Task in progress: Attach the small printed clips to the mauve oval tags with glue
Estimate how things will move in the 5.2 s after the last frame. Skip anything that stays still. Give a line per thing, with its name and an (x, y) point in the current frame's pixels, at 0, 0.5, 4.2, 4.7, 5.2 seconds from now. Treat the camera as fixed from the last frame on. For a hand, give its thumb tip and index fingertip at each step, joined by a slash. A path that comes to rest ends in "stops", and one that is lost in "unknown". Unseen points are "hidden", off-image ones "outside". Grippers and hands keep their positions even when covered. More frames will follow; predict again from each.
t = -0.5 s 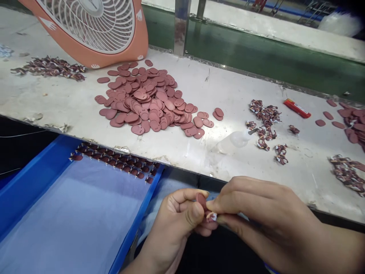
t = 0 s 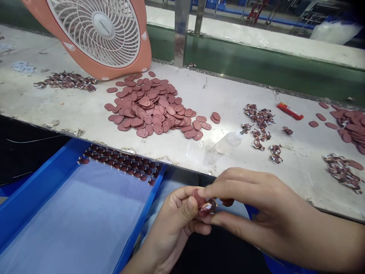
mauve oval tag: (200, 202) (189, 197) (88, 162) stops
small printed clip: (208, 207) (192, 198) (86, 159) stops
left hand: (197, 194)/(203, 203) (183, 189)/(195, 200) unknown
right hand: (217, 211)/(203, 204) (203, 204)/(190, 192) unknown

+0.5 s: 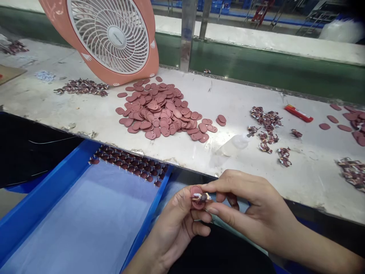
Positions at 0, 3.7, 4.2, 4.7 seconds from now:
mauve oval tag: (197, 197) (99, 162) stops
small printed clip: (201, 198) (98, 159) stops

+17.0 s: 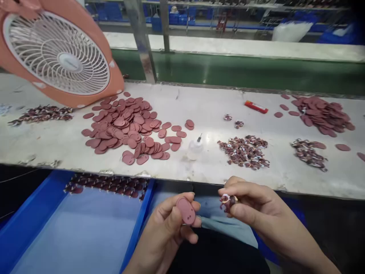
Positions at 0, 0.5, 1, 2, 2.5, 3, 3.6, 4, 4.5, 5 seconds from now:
mauve oval tag: (186, 211) (181, 218) (180, 218) (183, 215) (180, 215) (176, 216) (175, 217) (172, 214) (155, 190) (136, 196)
small printed clip: (228, 202) (190, 211) (189, 215) (186, 221) (184, 226) (183, 232) (179, 225) (176, 217) (151, 202) (129, 206)
left hand: (182, 204)/(190, 197) (176, 211)/(187, 227) (177, 210)/(187, 225) (182, 207)/(192, 210) unknown
right hand: (228, 206)/(221, 197) (194, 218)/(187, 218) (195, 220)/(189, 223) (195, 219)/(192, 232) unknown

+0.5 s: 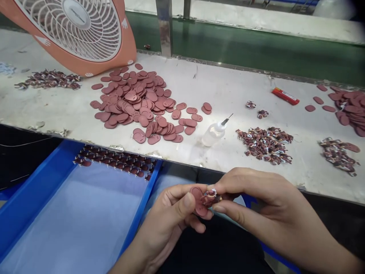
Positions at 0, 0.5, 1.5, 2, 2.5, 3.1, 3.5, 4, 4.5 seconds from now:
mauve oval tag: (199, 202) (198, 201) (198, 198) (196, 198) (194, 199) (191, 200) (186, 196) (168, 170) (147, 174)
small printed clip: (211, 196) (209, 199) (204, 205) (203, 210) (202, 215) (197, 208) (192, 200) (164, 181) (140, 183)
left hand: (195, 193)/(205, 211) (196, 192)/(205, 209) (199, 191)/(207, 195) unknown
right hand: (214, 203)/(210, 203) (215, 205)/(210, 208) (215, 205)/(211, 217) unknown

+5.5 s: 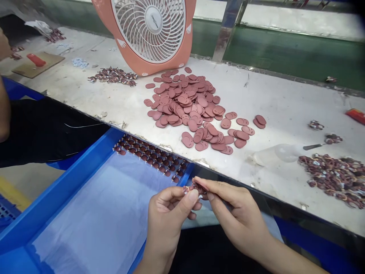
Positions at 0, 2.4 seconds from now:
left hand: (200, 192)/(195, 198) (141, 147)/(132, 139)

